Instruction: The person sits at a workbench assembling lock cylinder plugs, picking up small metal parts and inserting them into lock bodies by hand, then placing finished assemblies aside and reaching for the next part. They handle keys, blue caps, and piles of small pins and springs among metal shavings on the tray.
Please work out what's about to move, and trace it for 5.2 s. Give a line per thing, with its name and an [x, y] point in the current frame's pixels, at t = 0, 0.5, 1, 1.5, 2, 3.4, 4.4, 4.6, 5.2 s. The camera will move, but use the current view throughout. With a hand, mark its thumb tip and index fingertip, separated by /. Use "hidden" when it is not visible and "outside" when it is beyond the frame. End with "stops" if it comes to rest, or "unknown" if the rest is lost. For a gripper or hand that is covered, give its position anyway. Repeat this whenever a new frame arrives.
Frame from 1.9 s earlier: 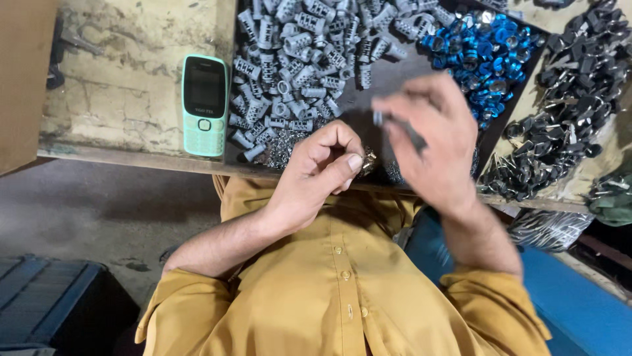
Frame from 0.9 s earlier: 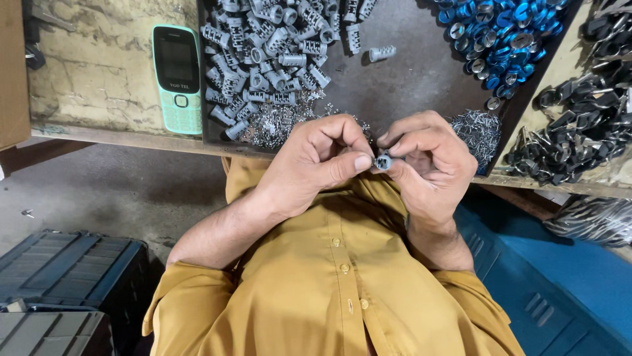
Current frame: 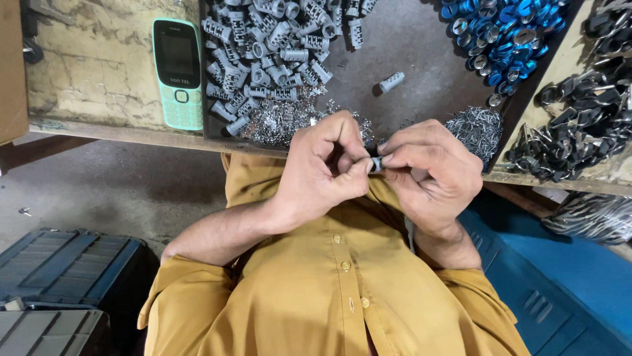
grey slotted lock plug: [375, 164] hidden hidden hidden hidden hidden hidden hidden [396, 5]
blue lock cap: hidden hidden hidden [376, 142] hidden [376, 150] [379, 153] [375, 153] [401, 13]
pair of black-headed keys: hidden hidden hidden hidden hidden [388, 180] [382, 169] [377, 170] [401, 39]
left hand: [371, 162]/[350, 160] [369, 158]/[370, 149] [346, 139]/[347, 125] [361, 156]/[358, 147] [374, 162]/[385, 132] [374, 152]/[386, 137] [361, 154]/[380, 140] [362, 153]/[379, 139] [307, 115]/[303, 106]
right hand: [377, 157]/[392, 154] [357, 147]/[386, 141] [473, 15]/outside [379, 153]/[387, 131] [357, 167]/[381, 145] [406, 175]/[408, 159] [397, 162]/[405, 149] [392, 164]/[401, 151] [402, 68]/[402, 57]

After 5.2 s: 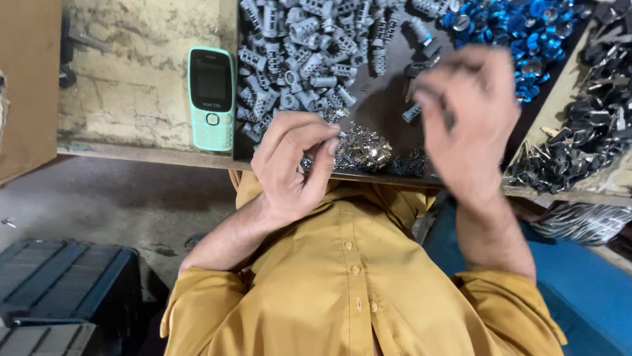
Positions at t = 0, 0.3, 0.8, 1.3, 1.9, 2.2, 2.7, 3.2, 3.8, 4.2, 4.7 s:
left hand: [332, 136]/[330, 129] [332, 136]/[330, 127] [312, 153]/[308, 145] [304, 159]/[298, 133] [318, 151]/[316, 119] [315, 163]/[330, 130] [319, 172]/[339, 147] [342, 164]/[349, 153] [384, 213]/[377, 205] [373, 217]/[370, 210] [373, 212]/[380, 197]
right hand: [419, 92]/[420, 83] [371, 147]/[358, 124] [377, 151]/[371, 144] [366, 146]/[364, 135] [363, 149]/[364, 119] [354, 145]/[346, 122] [375, 153]/[367, 145] [381, 159]/[384, 151] [387, 204]/[399, 207] [378, 214]/[393, 209] [444, 155]/[453, 151]

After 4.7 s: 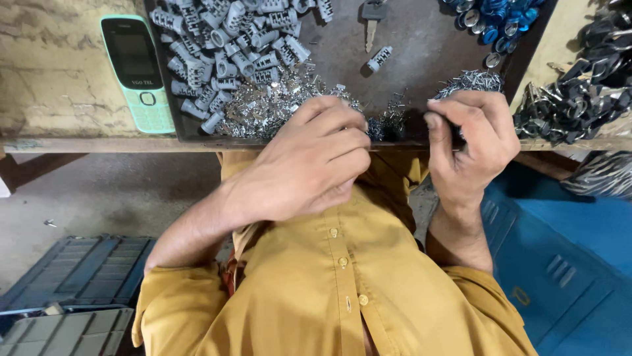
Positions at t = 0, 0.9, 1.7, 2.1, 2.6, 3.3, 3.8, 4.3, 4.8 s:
left hand: [349, 183]/[351, 166] [337, 174]/[346, 154] [352, 149]/[343, 142] [379, 145]/[373, 143] [384, 145]/[378, 143] [377, 134]/[376, 134] [370, 136]/[365, 139] [381, 135]/[380, 137] [382, 136]/[382, 136]
right hand: [429, 109]/[437, 102] [425, 109]/[436, 104] [409, 99]/[413, 92] [399, 147]/[402, 146] [398, 149]/[401, 145] [463, 119]/[469, 101] [501, 100]/[510, 110] [391, 138]/[406, 135] [380, 140]/[404, 138]

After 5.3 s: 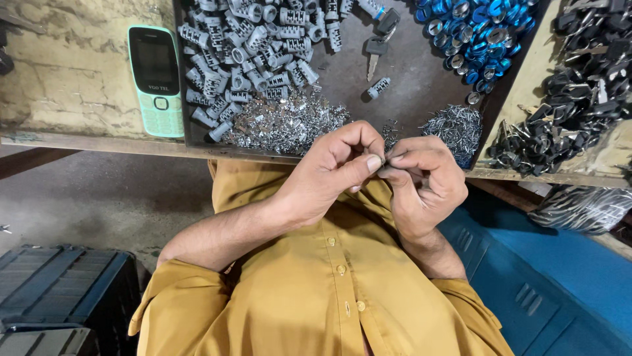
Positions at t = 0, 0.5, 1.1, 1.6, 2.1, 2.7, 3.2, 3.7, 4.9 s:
left hand: [379, 162]/[377, 162] [383, 169]/[382, 167] [368, 159]/[362, 159] [365, 146]/[360, 149] [366, 130]/[360, 138] [371, 114]/[369, 118] [385, 107]/[384, 111] [385, 107]/[385, 111] [379, 135]/[376, 137]
right hand: [383, 164]/[400, 159] [389, 175]/[406, 165] [471, 213]/[454, 212] [452, 114]/[450, 108] [450, 100]/[445, 100] [428, 94]/[433, 100] [434, 114]/[446, 124] [430, 124]/[446, 141] [500, 174]/[503, 167]

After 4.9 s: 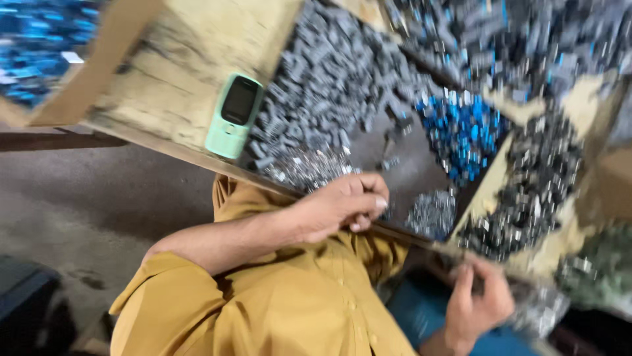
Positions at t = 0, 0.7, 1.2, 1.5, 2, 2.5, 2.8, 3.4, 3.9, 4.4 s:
grey slotted lock plug: [391, 163] [391, 163] [391, 163] [391, 163] [382, 219] [378, 222] [381, 222] [375, 219] [374, 213] hidden
left hand: [382, 205]/[379, 206] [375, 211]/[371, 214] [375, 213]/[370, 217] [366, 213]/[361, 215] [371, 214]/[364, 216] [369, 221]/[360, 217] [369, 222]/[360, 217] [365, 225]/[351, 217] [364, 227]/[373, 214] [354, 203]/[359, 195]
right hand: [462, 262]/[465, 256] [425, 232]/[432, 225] [433, 224]/[444, 221] [396, 189]/[401, 177] [377, 217]/[385, 207] [373, 219]/[385, 210] [373, 219]/[386, 210] [377, 215]/[382, 211] [372, 212]/[386, 211] [427, 147]/[435, 137]

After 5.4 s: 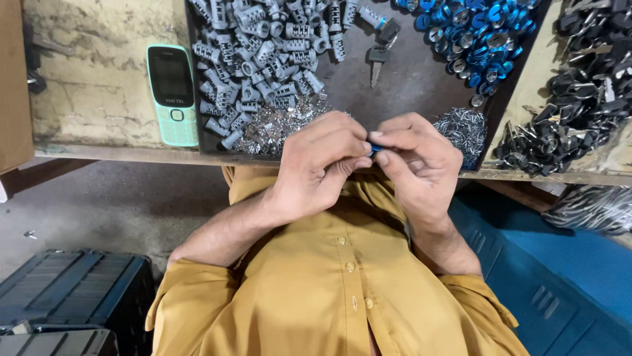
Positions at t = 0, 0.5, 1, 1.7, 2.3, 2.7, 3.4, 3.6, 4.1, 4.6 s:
grey slotted lock plug: hidden hidden hidden hidden hidden hidden hidden [346, 156] [305, 135] hidden
blue lock cap: [375, 149] [362, 146] [347, 142] [347, 136] [345, 131] [345, 144] [356, 156] [360, 156] [321, 141] [368, 171]
pair of black-headed keys: [381, 49] [381, 49] [381, 49] [381, 49] [405, 43] [390, 161] [372, 154] [372, 161] hidden hidden
left hand: [370, 157]/[360, 148] [373, 172]/[382, 140] [353, 150]/[346, 133] [348, 142]/[344, 128] [343, 136]/[347, 122] [346, 148]/[345, 132] [353, 164]/[359, 147] [358, 164]/[361, 142] [322, 135]/[332, 128] [353, 164]/[367, 164]
right hand: [376, 158]/[378, 139] [353, 174]/[372, 156] [358, 195]/[363, 189] [393, 171]/[387, 164] [418, 55]/[416, 39] [394, 157]/[400, 138] [375, 159]/[375, 128] [373, 153]/[369, 119] [423, 149]/[421, 123] [349, 178]/[372, 154]

